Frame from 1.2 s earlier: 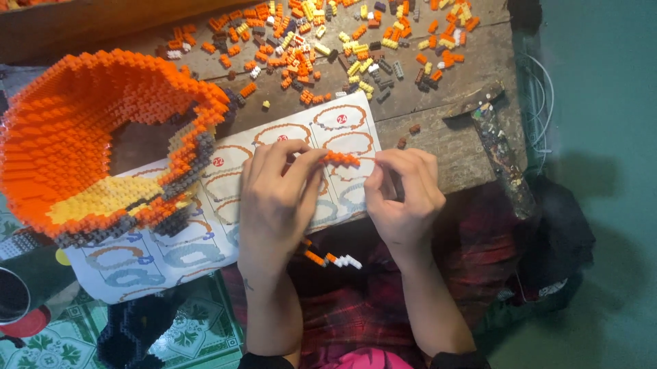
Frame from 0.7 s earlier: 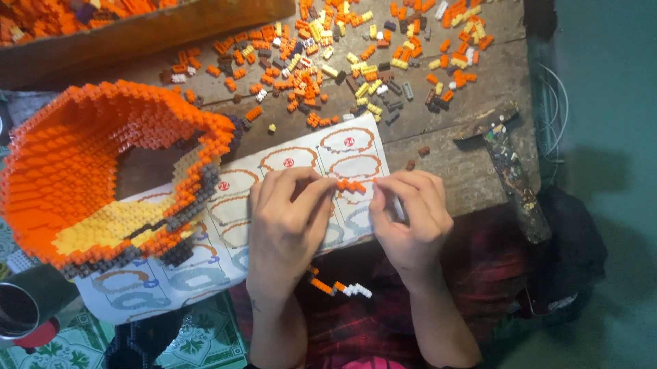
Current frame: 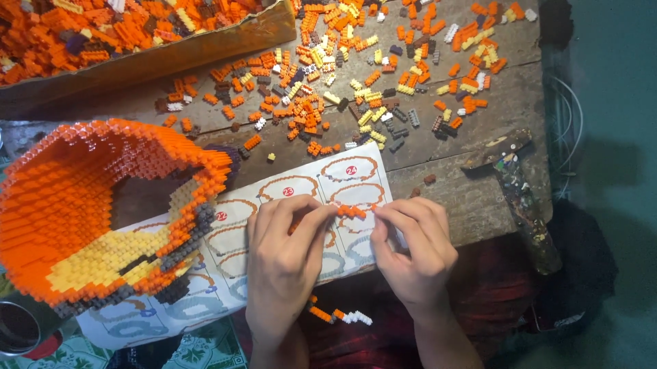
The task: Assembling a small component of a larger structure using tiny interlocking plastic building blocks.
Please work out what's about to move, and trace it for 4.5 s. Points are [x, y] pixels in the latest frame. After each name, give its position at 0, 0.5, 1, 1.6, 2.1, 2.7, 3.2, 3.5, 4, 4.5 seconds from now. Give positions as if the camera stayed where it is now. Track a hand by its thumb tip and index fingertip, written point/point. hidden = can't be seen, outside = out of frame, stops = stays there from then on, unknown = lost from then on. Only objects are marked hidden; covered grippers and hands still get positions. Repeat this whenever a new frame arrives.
left hand: [332, 225]/[333, 207] [326, 228]/[332, 205] [295, 233]/[307, 216] [325, 220]/[322, 207] [330, 220]/[323, 210] [337, 219]/[321, 210] [338, 218]/[321, 208] [338, 218]/[321, 208] [337, 219]/[321, 206] [336, 221]/[321, 213]
right hand: [379, 222]/[379, 210] [379, 223]/[377, 209] [380, 221]/[379, 207] [378, 222]/[376, 210] [378, 223]/[376, 211] [374, 222]/[373, 210] [368, 226]/[366, 212] [366, 229]/[364, 213] [364, 232]/[362, 217] [365, 230]/[363, 220]

